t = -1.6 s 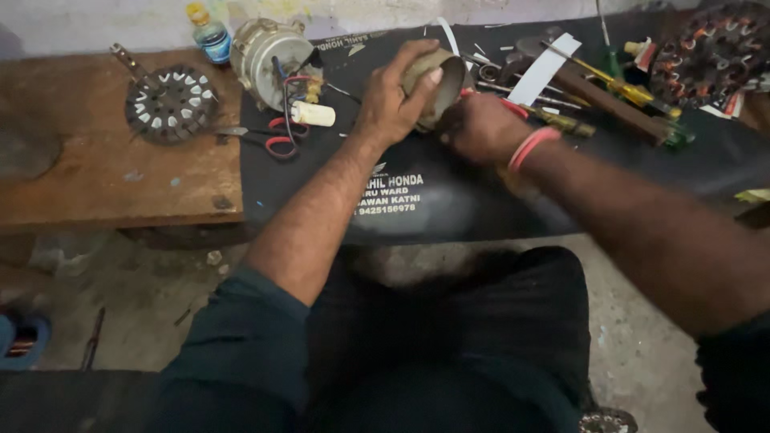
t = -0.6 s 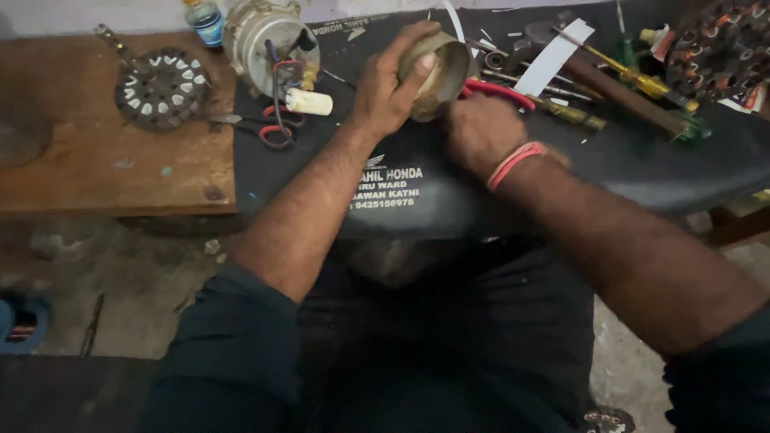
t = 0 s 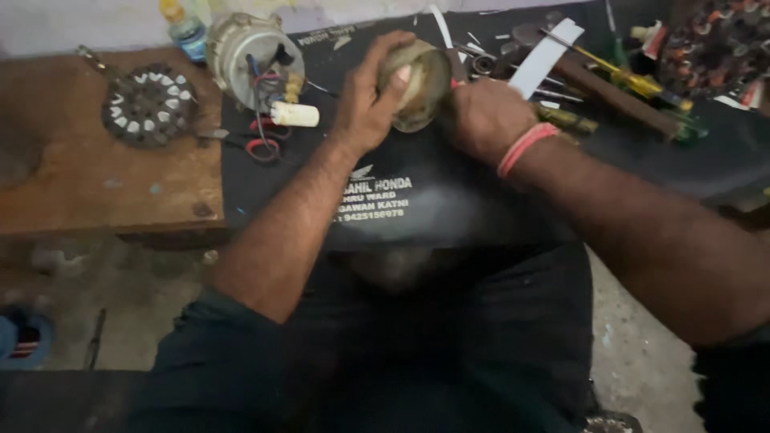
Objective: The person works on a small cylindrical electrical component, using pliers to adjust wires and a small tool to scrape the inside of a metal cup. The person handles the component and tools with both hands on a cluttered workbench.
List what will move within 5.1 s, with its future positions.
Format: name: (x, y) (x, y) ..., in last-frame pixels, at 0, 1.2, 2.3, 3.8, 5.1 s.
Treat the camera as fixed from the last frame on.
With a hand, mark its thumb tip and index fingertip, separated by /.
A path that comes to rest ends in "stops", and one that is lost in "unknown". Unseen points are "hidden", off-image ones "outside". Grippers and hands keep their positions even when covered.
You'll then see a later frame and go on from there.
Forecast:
yellow-handled scissors: hidden hidden (515, 194) (556, 161) (561, 133)
left hand: (406, 66)/(407, 30) (407, 69)/(406, 33) (404, 72)/(405, 36) (417, 87)/(415, 41) (416, 54)/(438, 45)
right hand: (452, 119)/(455, 118) (459, 132)/(461, 129) (449, 144)/(433, 135) (458, 135)/(440, 111) (453, 134)/(456, 126)

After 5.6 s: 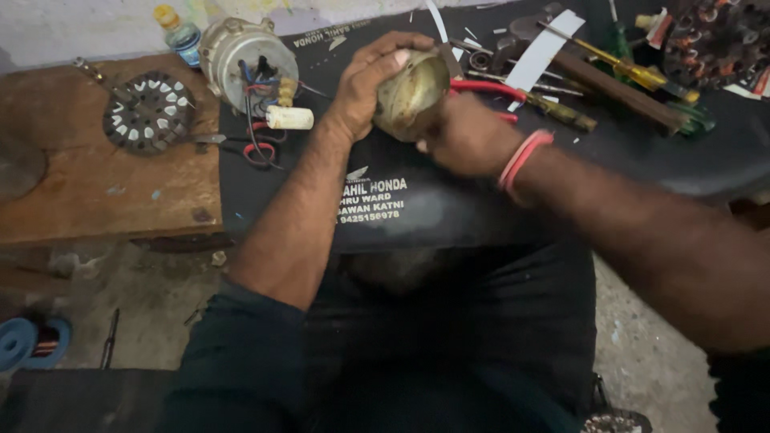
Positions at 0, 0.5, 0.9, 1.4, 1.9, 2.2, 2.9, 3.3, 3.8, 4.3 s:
round metal cup: (413, 93) (412, 99) (413, 99) (411, 96) (411, 100) (415, 100) (416, 101) (417, 97) (427, 54) (417, 80)
yellow-handled scissors: (517, 196) (560, 134) (562, 134) (540, 172) (551, 157) (507, 194) (510, 211) (586, 159) (597, 178) (601, 178)
left hand: (401, 58)/(425, 46) (403, 63)/(428, 47) (403, 63)/(429, 47) (401, 60)/(426, 45) (404, 65)/(429, 48) (406, 65)/(431, 50) (406, 66)/(430, 49) (417, 89)/(427, 40) (446, 105)/(451, 24) (436, 99)/(438, 26)
right hand: (423, 145)/(413, 136) (443, 135)/(439, 128) (448, 136)/(442, 130) (432, 147)/(426, 140) (439, 143)/(433, 134) (434, 147)/(425, 139) (429, 153)/(421, 146) (459, 134)/(447, 116) (502, 116)/(505, 103) (499, 117)/(505, 106)

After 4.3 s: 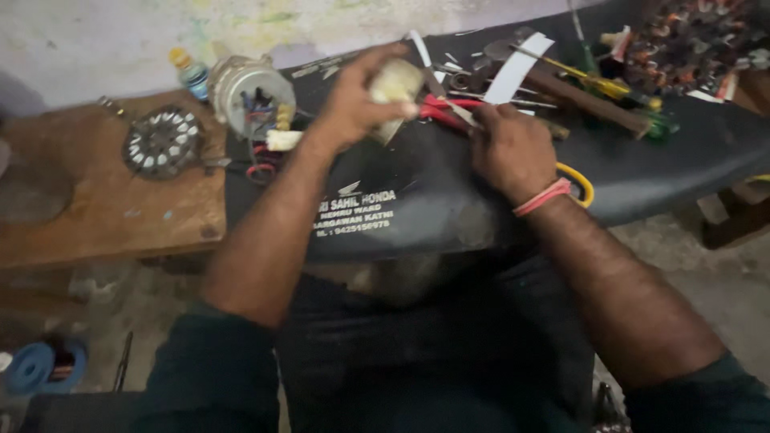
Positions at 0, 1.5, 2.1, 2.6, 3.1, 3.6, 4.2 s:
round metal cup: (395, 94) (388, 108) (373, 108) (381, 119) (400, 133) (415, 114) (386, 103)
yellow-handled scissors: (568, 178) (533, 176) (524, 181) (525, 187) (524, 195) (518, 197) (536, 109)
left hand: (410, 110)/(409, 45) (433, 28)/outside (358, 66)/(357, 58) (403, 90)/(413, 73) (429, 108)/(442, 86) (429, 70)/(420, 61) (392, 83)/(398, 50)
right hand: (471, 124)/(476, 114) (508, 111)/(503, 113) (498, 117)/(497, 119) (494, 122)/(495, 120) (491, 127)/(494, 122) (484, 142)/(480, 120) (440, 99)/(442, 92)

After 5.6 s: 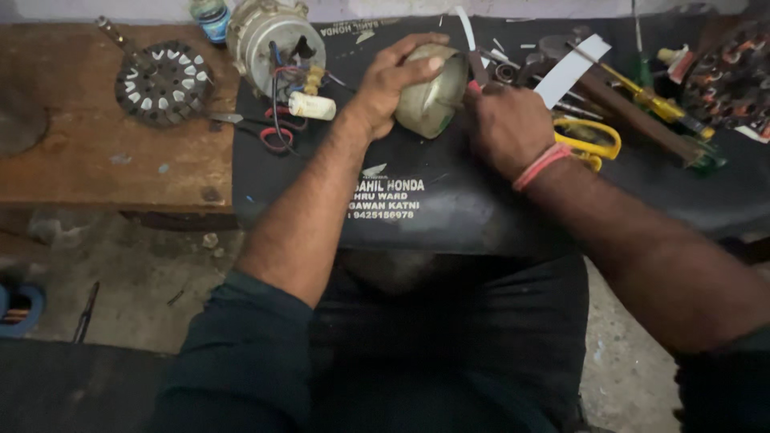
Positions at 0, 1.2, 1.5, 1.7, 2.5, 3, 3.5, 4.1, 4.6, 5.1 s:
yellow-handled scissors: (573, 136) (565, 161) (584, 125) (570, 118) (565, 151) (573, 151) (569, 147) (612, 156) (609, 154) (609, 161)
left hand: (435, 64)/(448, 40) (422, 53)/(440, 30) (413, 46)/(433, 27) (415, 48)/(440, 31) (431, 48)/(451, 38) (431, 49)/(452, 38) (422, 52)/(444, 40) (390, 45)/(406, 22) (407, 57)/(416, 29) (426, 72)/(437, 40)
right hand: (475, 129)/(472, 118) (469, 133)/(461, 113) (495, 111)/(480, 89) (479, 126)/(468, 104) (474, 143)/(458, 116) (481, 140)/(469, 116) (473, 132)/(465, 119) (517, 109)/(526, 104) (518, 111)/(527, 103) (527, 112)/(531, 108)

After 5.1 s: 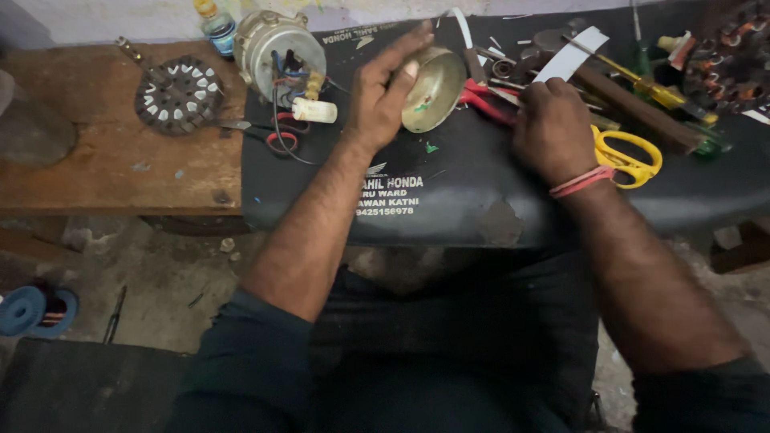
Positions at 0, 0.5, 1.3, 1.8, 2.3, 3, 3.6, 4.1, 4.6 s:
yellow-handled scissors: (606, 150) (589, 137) (556, 151) (559, 133) (556, 134) (551, 133) (556, 143) (564, 139) (569, 138)
right hand: (522, 104)/(525, 101) (492, 111)/(484, 100) (463, 128)/(461, 120) (472, 109)/(467, 97) (471, 113)/(468, 99) (466, 116)/(461, 101) (466, 120)/(462, 106) (467, 121)/(468, 117) (463, 114)/(465, 109)

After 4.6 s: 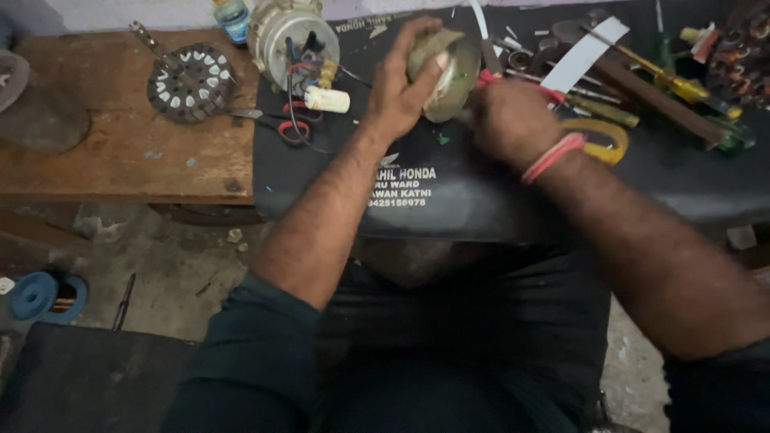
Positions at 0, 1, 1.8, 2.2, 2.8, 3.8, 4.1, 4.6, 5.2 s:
round metal cup: (446, 76) (453, 74) (452, 75) (455, 75) (449, 77) (465, 99) (455, 64) (447, 98) (470, 93)
yellow-handled scissors: (582, 137) (625, 100) (543, 173) (598, 150) (590, 124) (644, 144) stops
left hand: (442, 62)/(436, 25) (453, 50)/(445, 25) (459, 60)/(450, 26) (451, 59)/(448, 25) (451, 56)/(448, 25) (446, 104)/(475, 75) (425, 82)/(452, 28) (457, 62)/(443, 43) (482, 30)/(465, 41)
right hand: (475, 111)/(476, 106) (484, 94)/(489, 77) (472, 128)/(472, 121) (473, 120)/(472, 113) (492, 104)/(491, 89) (547, 100)/(556, 105) (546, 101)/(558, 106) (539, 111)/(556, 107) (526, 115)/(543, 109)

